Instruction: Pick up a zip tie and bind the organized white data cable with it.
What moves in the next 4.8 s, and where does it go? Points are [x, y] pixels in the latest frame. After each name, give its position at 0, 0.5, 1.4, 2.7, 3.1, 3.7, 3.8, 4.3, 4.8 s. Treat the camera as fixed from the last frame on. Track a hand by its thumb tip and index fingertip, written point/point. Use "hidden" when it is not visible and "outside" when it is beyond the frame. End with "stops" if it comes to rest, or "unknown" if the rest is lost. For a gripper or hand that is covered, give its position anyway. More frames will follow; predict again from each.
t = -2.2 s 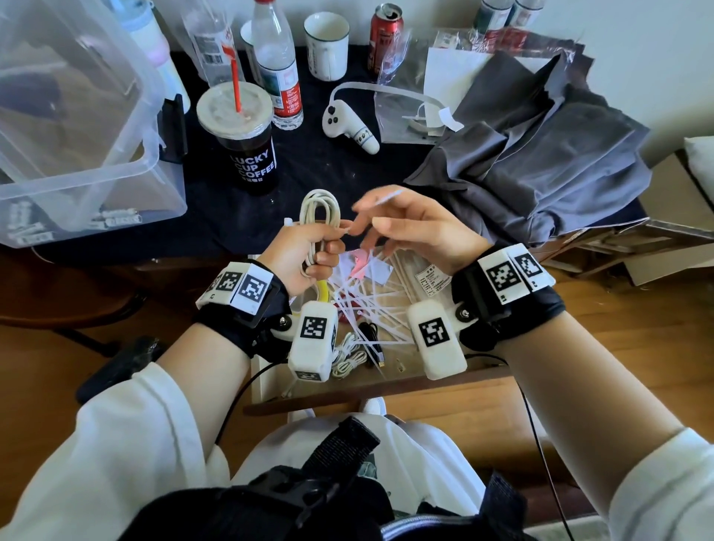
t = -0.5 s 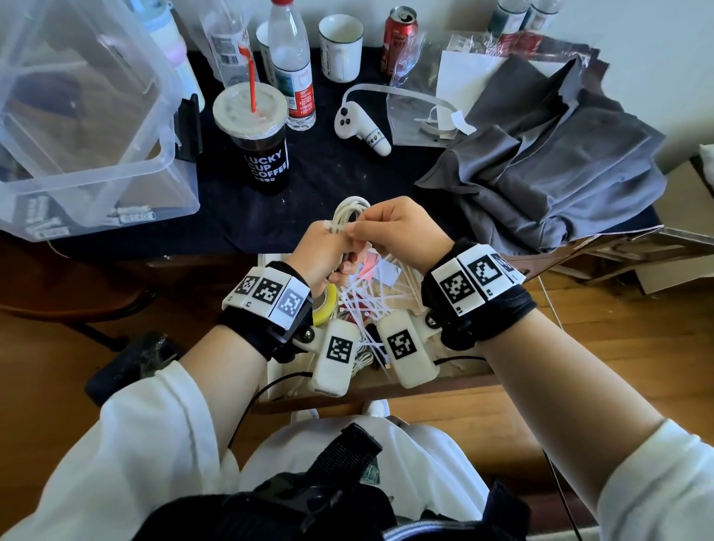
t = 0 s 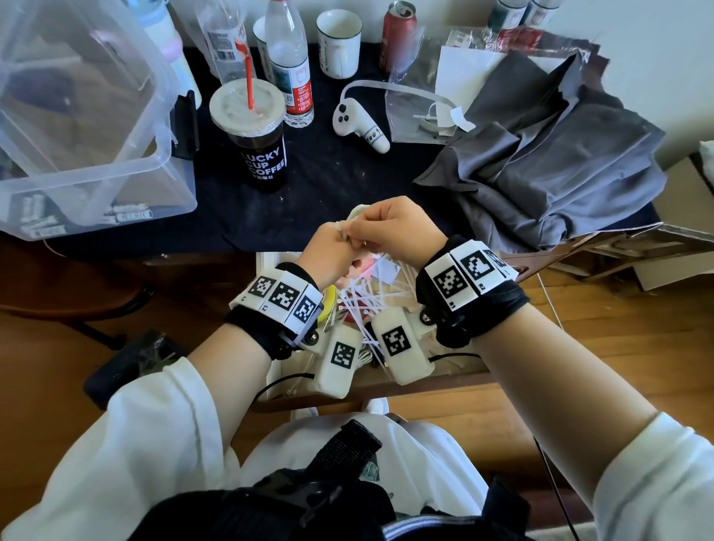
coiled white data cable: [357, 214] [349, 214] [333, 214] [354, 223] [363, 219] [392, 213] [395, 212] [371, 216] [379, 217]
single white zip tie: [344, 228] [336, 225] [328, 227] hidden hidden hidden hidden [398, 222] [422, 216]
left hand: [356, 247]/[368, 249] [360, 250]/[366, 250] [342, 244]/[349, 238] [388, 229]/[382, 230] [398, 213]/[378, 235] [406, 226]/[389, 231] [406, 227]/[391, 234] [363, 197]/[399, 212] [371, 212]/[400, 222]
right hand: [341, 224]/[355, 242] [336, 224]/[340, 231] [331, 227]/[338, 233] [379, 238]/[379, 254] [368, 240]/[374, 258] [385, 250]/[404, 271] [387, 251]/[397, 271] [416, 228]/[421, 231] [443, 183]/[402, 219]

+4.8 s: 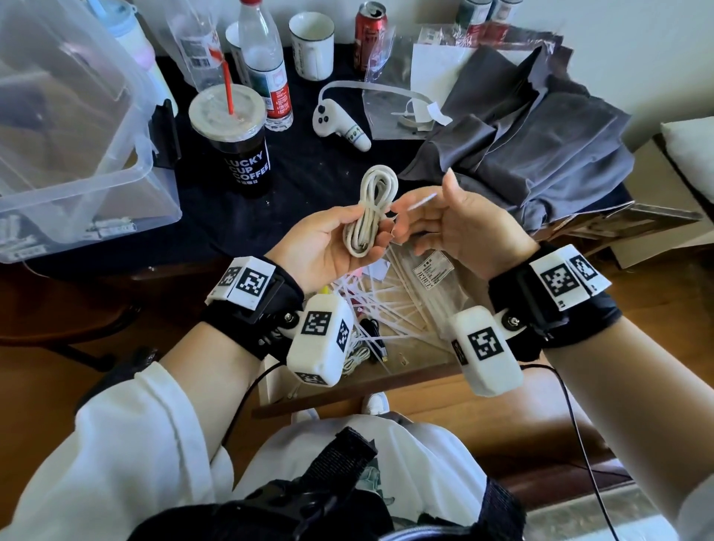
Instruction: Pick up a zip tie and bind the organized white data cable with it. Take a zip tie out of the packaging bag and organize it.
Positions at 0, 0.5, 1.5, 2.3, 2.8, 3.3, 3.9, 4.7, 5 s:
coiled white data cable: [369, 211] [379, 213] [381, 236] [392, 283] [353, 291] [316, 361] [304, 365] stops
single white zip tie: [411, 207] [393, 218] [389, 247] [388, 256] [355, 292] hidden hidden hidden hidden
clear plastic zip tie bag: [435, 281] [435, 281] [435, 281] [435, 281] [435, 281] [435, 281] [435, 281] [435, 281] [405, 286]
left hand: [361, 207]/[389, 215] [372, 221]/[393, 218] [383, 245]/[379, 238] [381, 288]/[396, 280] [343, 290]/[352, 299] [275, 354]/[253, 350] [274, 358]/[251, 355] [396, 312]/[391, 303] [398, 292]/[389, 301]
right hand: [430, 173]/[393, 211] [400, 198]/[413, 219] [378, 241]/[405, 248] [373, 227]/[378, 235] [356, 298]/[354, 278] [314, 356]/[324, 344] [344, 342]/[345, 337] [444, 306]/[442, 295] [431, 318]/[415, 295]

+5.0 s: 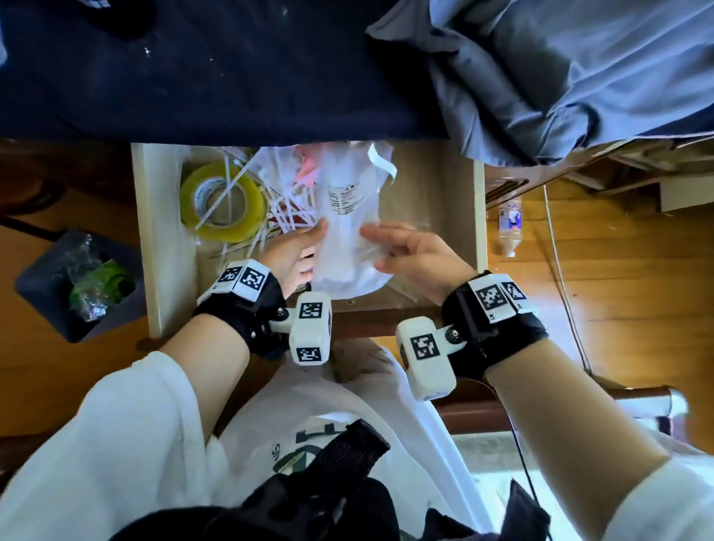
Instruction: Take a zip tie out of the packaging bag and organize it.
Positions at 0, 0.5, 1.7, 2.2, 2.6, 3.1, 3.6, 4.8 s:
clear plastic zip tie bag: [348, 218] [312, 269] [172, 222] [170, 208] [161, 186] [136, 200] [128, 204] [109, 213]
bunch of white zip ties: [284, 206] [284, 206] [284, 206] [284, 206] [284, 206] [284, 206] [277, 229] [299, 197]
small red-patterned box: hidden hidden hidden hidden [341, 178] [369, 198] [396, 217] [396, 217]
left hand: [337, 224]/[333, 230] [304, 301]/[308, 287] [227, 259]/[220, 252] [215, 235]/[225, 251] [217, 216]/[207, 224] [194, 223]/[189, 213] [194, 229]/[186, 218] [180, 240]/[191, 232]
right hand: [373, 268]/[361, 231] [331, 317]/[321, 302] [342, 245]/[353, 219] [337, 175]/[347, 143] [355, 188]/[360, 151] [390, 217]/[392, 213] [332, 242]/[368, 213] [345, 205]/[345, 217]

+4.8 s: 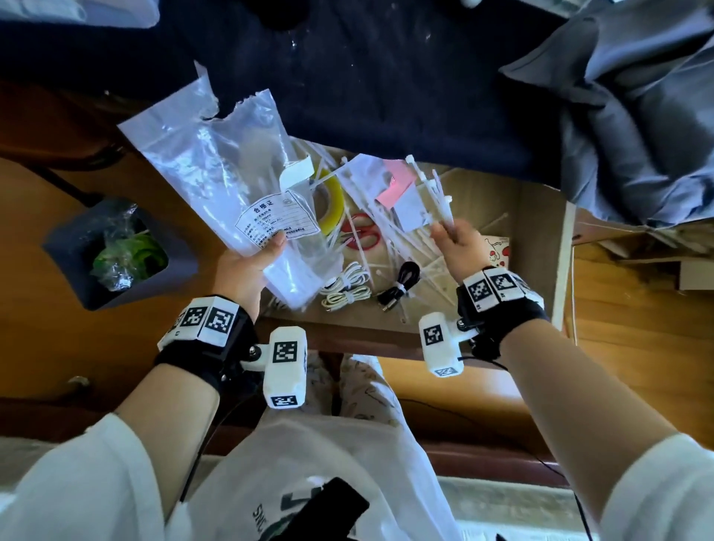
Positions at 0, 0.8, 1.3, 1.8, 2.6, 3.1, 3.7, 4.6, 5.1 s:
clear plastic zip tie bag: [240, 190] [307, 88] [301, 127] outside stops
bunch of white zip ties: [437, 212] [396, 214] [456, 230] [493, 226] [602, 171] [685, 154] [634, 172] [581, 144] [567, 136]
left hand: [289, 230]/[285, 223] [313, 231]/[308, 215] [316, 191]/[296, 194] [299, 233]/[294, 228] [458, 147]/[454, 132] [436, 183]/[449, 177] [402, 60]/[427, 78] [379, 48]/[403, 87] [464, 108]/[456, 123]
right hand: [431, 226]/[431, 238] [397, 238]/[403, 247] [453, 264]/[452, 269] [464, 244]/[458, 250] [498, 221]/[504, 232] [534, 213]/[526, 220] [511, 223]/[502, 233] [486, 203]/[477, 213] [478, 192]/[463, 206]

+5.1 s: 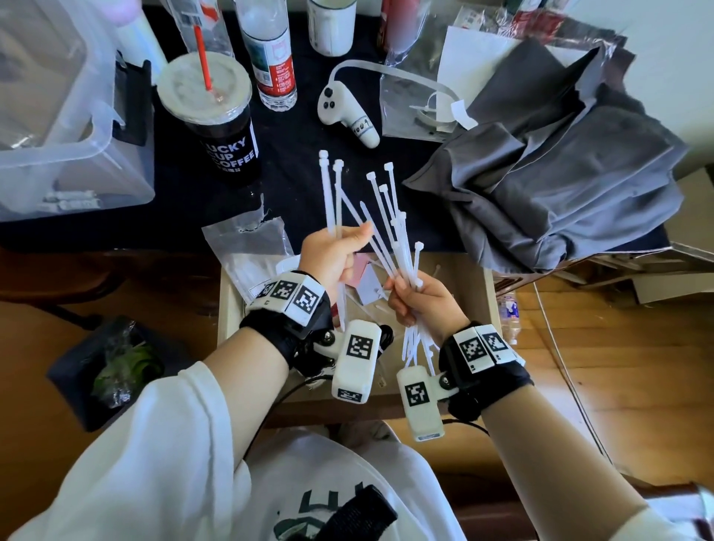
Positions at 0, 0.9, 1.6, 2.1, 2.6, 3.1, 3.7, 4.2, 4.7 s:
bunch of white zip ties: [402, 259] [423, 261] [462, 232] [414, 212] [381, 234] [355, 220] [344, 220] [348, 225] [356, 231]
left hand: [368, 227]/[366, 237] [296, 208]/[302, 210] [352, 238]/[352, 251] [365, 241]/[385, 260] [343, 206]/[350, 201] [344, 197]/[352, 192] [350, 201]/[359, 206] [368, 226]/[375, 229] [384, 245]/[391, 249]
right hand: [394, 278]/[387, 289] [418, 271]/[404, 287] [440, 227]/[426, 242] [392, 219]/[388, 244] [376, 252]/[361, 274] [369, 265]/[357, 289] [370, 266]/[355, 292] [365, 260]/[352, 286] [351, 278]/[363, 287]

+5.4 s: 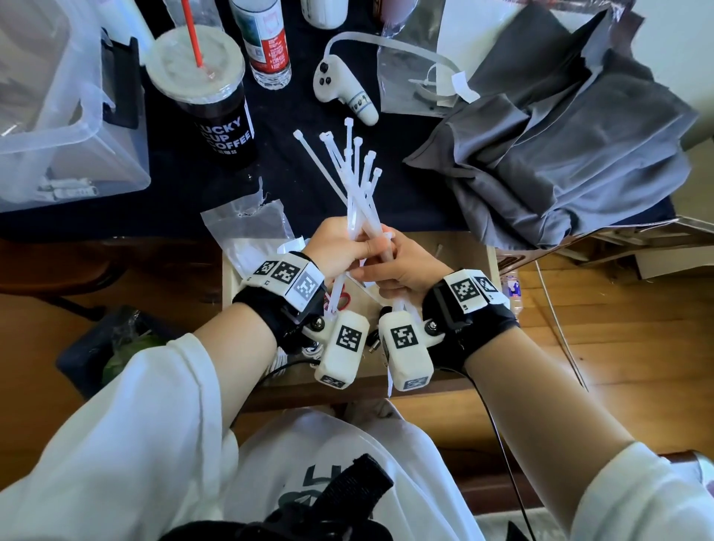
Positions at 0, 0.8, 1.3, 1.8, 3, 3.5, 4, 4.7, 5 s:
bunch of white zip ties: [361, 218] [329, 183] [388, 217] [380, 219] [326, 208] [332, 214] [336, 213] [362, 169] [324, 51]
left hand: [390, 239]/[394, 239] [346, 195]/[352, 194] [403, 247]/[396, 242] [385, 232]/[392, 233] [337, 196]/[339, 187] [342, 202]/[342, 193] [345, 228]/[353, 226] [373, 178]/[378, 176] [351, 64]/[362, 70]
right hand: [353, 278]/[355, 244] [431, 267]/[430, 255] [454, 152]/[424, 163] [456, 154]/[415, 153] [394, 270]/[392, 267] [389, 259]/[382, 272] [475, 202]/[466, 213] [403, 146]/[406, 142] [412, 161]/[404, 155]

